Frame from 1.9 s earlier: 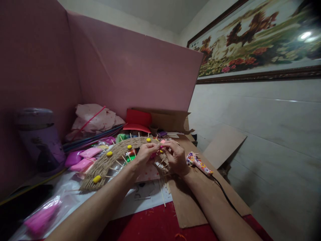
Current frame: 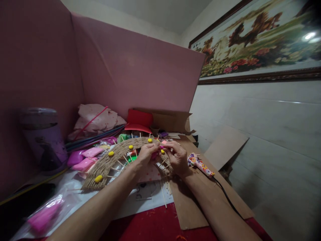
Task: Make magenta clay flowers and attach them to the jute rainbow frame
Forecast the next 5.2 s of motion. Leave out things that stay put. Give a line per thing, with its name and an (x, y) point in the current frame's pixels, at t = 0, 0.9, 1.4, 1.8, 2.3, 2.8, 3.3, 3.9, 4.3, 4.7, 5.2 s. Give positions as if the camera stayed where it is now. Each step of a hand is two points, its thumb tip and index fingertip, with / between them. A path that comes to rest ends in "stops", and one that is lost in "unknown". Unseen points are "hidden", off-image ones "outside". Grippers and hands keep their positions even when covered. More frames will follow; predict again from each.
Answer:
small magenta clay petal: (161, 147) (168, 148) (166, 151) (166, 151) hidden hidden hidden hidden hidden hidden hidden
left hand: (162, 143)/(161, 150) (160, 142)/(160, 143) (158, 157)/(158, 159) (159, 157)/(159, 157) (157, 159)/(159, 159) stops
right hand: (165, 149)/(163, 148) (169, 146)/(169, 148) (166, 152)/(167, 153) (167, 152)/(169, 153) (166, 153)/(167, 154) (167, 152)/(168, 153) (166, 153)/(167, 154) (170, 154)/(163, 155) (170, 154)/(164, 155) (166, 152)/(168, 152) (166, 154)/(168, 154)

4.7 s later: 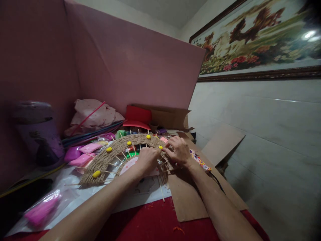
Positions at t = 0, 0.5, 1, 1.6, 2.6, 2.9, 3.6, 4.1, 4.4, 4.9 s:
right hand: (164, 148)/(166, 148) (164, 150)/(166, 150) (163, 150)/(167, 150) (165, 148)/(169, 150) (165, 145)/(168, 146) (163, 146)/(166, 143) (164, 146)/(167, 142) (164, 148)/(169, 141) (164, 148)/(168, 142) (165, 146)/(167, 139)

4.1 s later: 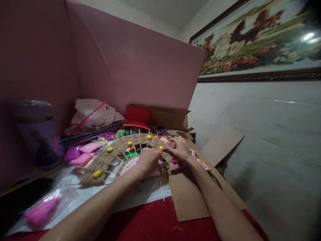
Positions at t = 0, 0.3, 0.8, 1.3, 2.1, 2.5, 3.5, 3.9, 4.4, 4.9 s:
left hand: (155, 156)/(158, 157) (155, 157)/(158, 158) (156, 156)/(158, 158) (156, 156)/(158, 158) (156, 156)/(158, 158) (157, 157)/(158, 158) (156, 132)/(155, 137) (143, 137)/(150, 147) (144, 156)/(144, 162) (146, 158)/(144, 159)
right hand: (164, 148)/(169, 142) (165, 148)/(169, 142) (166, 146)/(168, 139) (166, 145)/(166, 138) (166, 147)/(163, 137) (166, 144)/(166, 137) (175, 136)/(172, 136) (146, 162)/(145, 153) (146, 163)/(143, 161) (147, 163)/(144, 163)

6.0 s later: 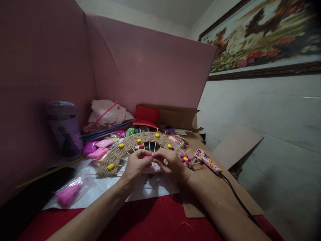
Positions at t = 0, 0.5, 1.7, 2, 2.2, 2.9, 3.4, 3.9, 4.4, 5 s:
magenta clay lump: (149, 158) (148, 155) hidden hidden hidden hidden hidden hidden hidden (148, 165)
left hand: (154, 158)/(152, 157) (151, 153)/(149, 150) (156, 152)/(155, 161) (156, 152)/(151, 163) stops
right hand: (155, 160)/(152, 159) (158, 154)/(159, 156) (153, 159)/(153, 159) (153, 159)/(151, 156) (154, 157)/(153, 158) (159, 155)/(158, 156) (158, 155)/(157, 155) (157, 157)/(154, 154) stops

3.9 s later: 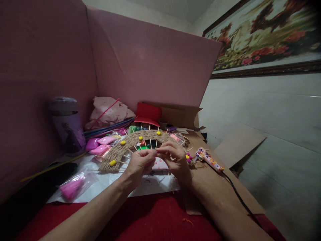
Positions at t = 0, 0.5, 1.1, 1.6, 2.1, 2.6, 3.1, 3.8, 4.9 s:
magenta clay lump: hidden hidden (150, 162) (147, 162) (147, 162) hidden hidden (143, 150) hidden
small magenta clay petal: (157, 152) (155, 152) (156, 151) (156, 151) (158, 151) (156, 153) (155, 154) (148, 142) (155, 152)
left hand: (158, 150)/(154, 161) (156, 149)/(153, 159) (156, 149)/(153, 159) (155, 149)/(157, 154) (155, 148)/(158, 150) (157, 150)/(154, 158) (157, 150)/(153, 160) (149, 143)/(145, 149) (155, 149)/(153, 157)
right hand: (158, 154)/(156, 151) (159, 155)/(154, 152) (158, 154)/(155, 152) (159, 154)/(156, 151) (160, 153)/(157, 152) (157, 154)/(155, 154) (157, 155)/(154, 153) (171, 146)/(172, 159) (158, 154)/(156, 152)

